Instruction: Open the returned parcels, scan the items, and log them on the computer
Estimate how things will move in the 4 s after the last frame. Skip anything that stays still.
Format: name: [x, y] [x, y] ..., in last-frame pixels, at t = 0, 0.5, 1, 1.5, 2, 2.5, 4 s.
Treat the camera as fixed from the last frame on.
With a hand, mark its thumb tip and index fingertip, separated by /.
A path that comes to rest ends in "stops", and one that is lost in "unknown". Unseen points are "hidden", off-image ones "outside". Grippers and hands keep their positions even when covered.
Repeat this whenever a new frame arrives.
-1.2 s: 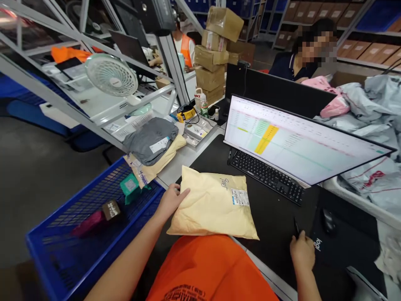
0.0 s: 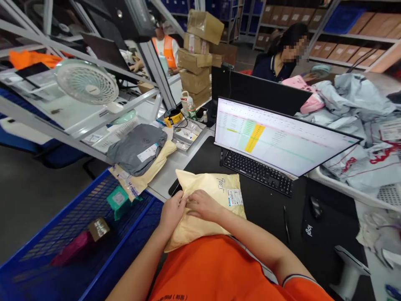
yellow mailer bag: [208, 205] [222, 193] [219, 191] [193, 210] [193, 226] [190, 242] [226, 226]
left hand: [187, 196]/[183, 204] [187, 195]/[183, 203] [185, 197]/[181, 205] [190, 206]/[186, 210] [188, 219]/[184, 198] [178, 208]/[178, 198] [225, 202]/[226, 191]
right hand: [186, 218]/[184, 206] [186, 215]/[184, 202] [178, 222]/[184, 207] [200, 226]/[201, 215] [192, 230]/[195, 226] [186, 231]/[191, 225] [231, 222]/[236, 216]

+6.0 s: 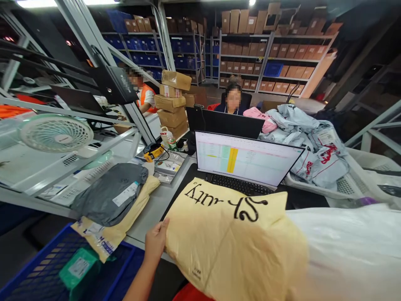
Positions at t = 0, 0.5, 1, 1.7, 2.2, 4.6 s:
yellow mailer bag: [232, 242] [200, 227] [206, 215] stops
garment in frosted white bag: hidden hidden [225, 237] [208, 222] [203, 224] [216, 232]
garment in frosted white bag: hidden hidden [239, 255] [256, 237] stops
gray barcode scanner: [339, 267] [339, 267] [339, 267] [343, 261] [333, 252] [350, 273]
left hand: [168, 219]/[169, 230] [178, 236]/[179, 245] [165, 246]/[168, 249] [193, 230]/[183, 220] [237, 264]/[245, 242] [237, 269]/[237, 272]

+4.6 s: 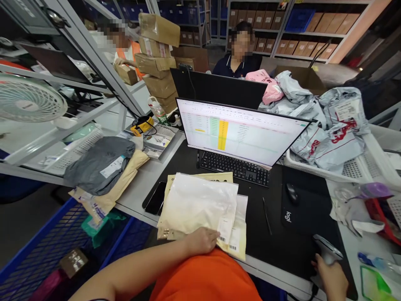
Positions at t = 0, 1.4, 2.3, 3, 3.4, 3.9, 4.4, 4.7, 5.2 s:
gray barcode scanner: [328, 253] [319, 241] stops
left hand: [214, 241]/[215, 243] [209, 174]/[209, 172] [207, 167]/[208, 161] stops
right hand: [321, 252]/[320, 248] [284, 193]/[294, 187] [283, 192]/[290, 186] [282, 192]/[288, 184] [282, 191]/[288, 186] [286, 191]/[292, 186] stops

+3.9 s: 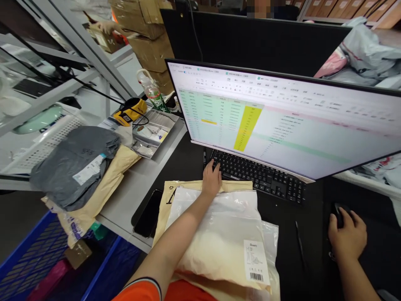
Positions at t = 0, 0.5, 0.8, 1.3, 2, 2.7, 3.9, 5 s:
right hand: [333, 215]/[342, 208] [336, 215]/[343, 208] [337, 215]/[344, 208] [337, 215]/[344, 208] [335, 215]/[348, 209] stops

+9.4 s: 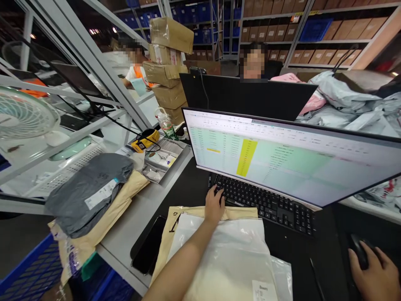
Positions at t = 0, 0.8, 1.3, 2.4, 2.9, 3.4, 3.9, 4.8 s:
right hand: [350, 250]/[360, 238] [356, 252]/[365, 244] [360, 255]/[366, 244] [358, 254]/[365, 244] [359, 254]/[365, 244] [359, 254]/[363, 244] [358, 253]/[365, 244] [355, 249]/[365, 240]

